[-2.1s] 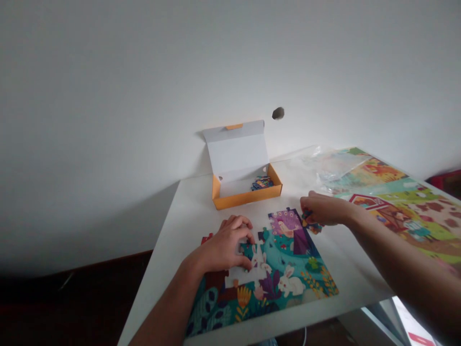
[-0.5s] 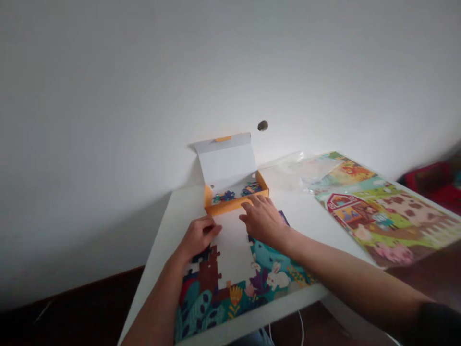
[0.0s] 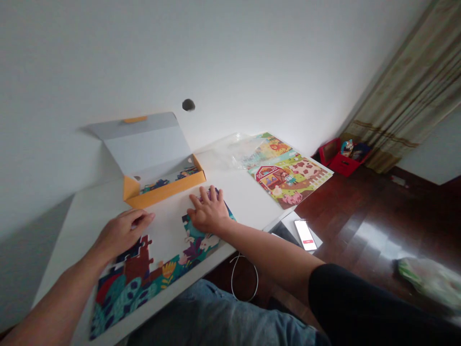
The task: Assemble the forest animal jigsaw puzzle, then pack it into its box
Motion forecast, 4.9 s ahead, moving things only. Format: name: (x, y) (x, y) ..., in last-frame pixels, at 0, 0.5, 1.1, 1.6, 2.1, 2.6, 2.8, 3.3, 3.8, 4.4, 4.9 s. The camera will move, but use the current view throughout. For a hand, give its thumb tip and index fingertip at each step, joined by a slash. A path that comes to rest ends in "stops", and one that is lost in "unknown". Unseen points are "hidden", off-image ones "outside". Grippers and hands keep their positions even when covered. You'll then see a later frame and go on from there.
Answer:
forest animal jigsaw puzzle: (166, 269) (167, 278) (169, 258) (167, 253) stops
bunch of pink and teal puzzle pieces: hidden hidden (203, 208) (189, 203) (181, 198) (173, 194) (172, 195) (168, 198) (159, 200) (152, 206) (168, 213)
puzzle corner section with white rabbit: (212, 240) (215, 242) (220, 230) (213, 224) stops
left hand: (154, 220)/(151, 222) (143, 240)/(138, 240) (132, 232)/(125, 246) (165, 191)/(168, 198) (181, 197)/(180, 193) (176, 197)/(174, 198) (175, 197)/(173, 195) (172, 197)/(168, 195) (174, 196)/(170, 194) (161, 193)/(159, 197) (189, 224)/(185, 198)
right hand: (189, 212)/(193, 196) (198, 208)/(199, 200) (200, 198)/(193, 195) (192, 192)/(190, 191) (187, 191)/(185, 192) (189, 205)/(181, 188) (185, 204)/(180, 188) (181, 202)/(178, 187) (182, 207)/(184, 202) (184, 222)/(177, 209) (182, 213)/(184, 210)

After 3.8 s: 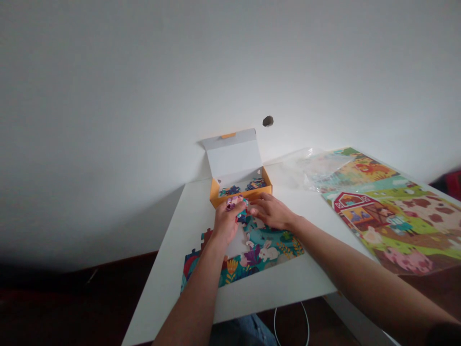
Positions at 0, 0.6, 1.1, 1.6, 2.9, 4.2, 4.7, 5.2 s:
bunch of pink and teal puzzle pieces: (237, 206) (231, 209) (242, 220) (247, 222) (239, 216) (235, 219) (232, 215) (234, 213)
puzzle corner section with white rabbit: (281, 247) (281, 247) (281, 247) (282, 245) (268, 245) (279, 246) (277, 243) (274, 243)
left hand: (247, 203)/(242, 199) (237, 198)/(234, 199) (256, 236)/(254, 207) (250, 225)/(257, 219) (235, 198)/(235, 195) (243, 213)/(242, 201) (244, 204)/(240, 198) (245, 205)/(240, 204)
right hand: (250, 214)/(251, 209) (249, 229)/(245, 214) (251, 221)/(251, 218) (273, 222)/(270, 204) (250, 214)/(256, 216) (259, 219)/(263, 210) (256, 213)/(255, 206) (251, 215)/(253, 215)

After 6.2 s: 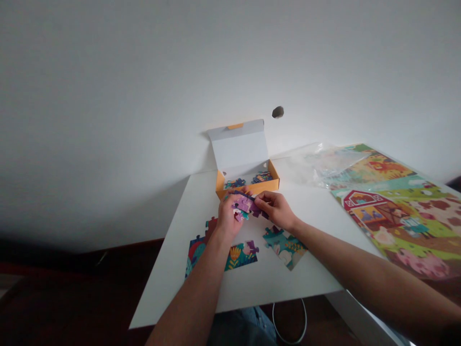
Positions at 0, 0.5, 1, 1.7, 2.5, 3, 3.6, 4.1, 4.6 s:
bunch of pink and teal puzzle pieces: (243, 206) (252, 207) (257, 207) (251, 191) (245, 176) stops
puzzle corner section with white rabbit: (286, 247) (286, 247) (286, 247) (286, 247) (267, 221) (257, 218) (255, 215) (252, 211) (250, 213)
left hand: (243, 195)/(241, 192) (260, 198)/(254, 193) (262, 199)/(257, 185) (250, 201)/(250, 185) (261, 211)/(264, 208) (249, 210)/(249, 206) (253, 209)/(253, 200) (242, 193)/(239, 188) (238, 196)/(234, 193)
right hand: (254, 200)/(257, 206) (260, 193)/(259, 196) (259, 195)/(255, 200) unknown

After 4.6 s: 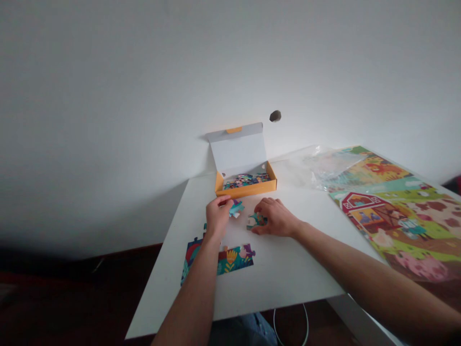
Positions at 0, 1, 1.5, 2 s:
forest animal jigsaw puzzle: (222, 259) (222, 259) (231, 248) (256, 236)
puzzle corner section with white rabbit: (249, 216) (253, 213) (217, 196) hidden
left hand: (237, 199)/(233, 196) (255, 203)/(258, 206) (215, 191)/(211, 189) unknown
right hand: (254, 231)/(256, 213) (249, 219)/(254, 208) (243, 261)/(243, 253) (254, 240)/(244, 209)

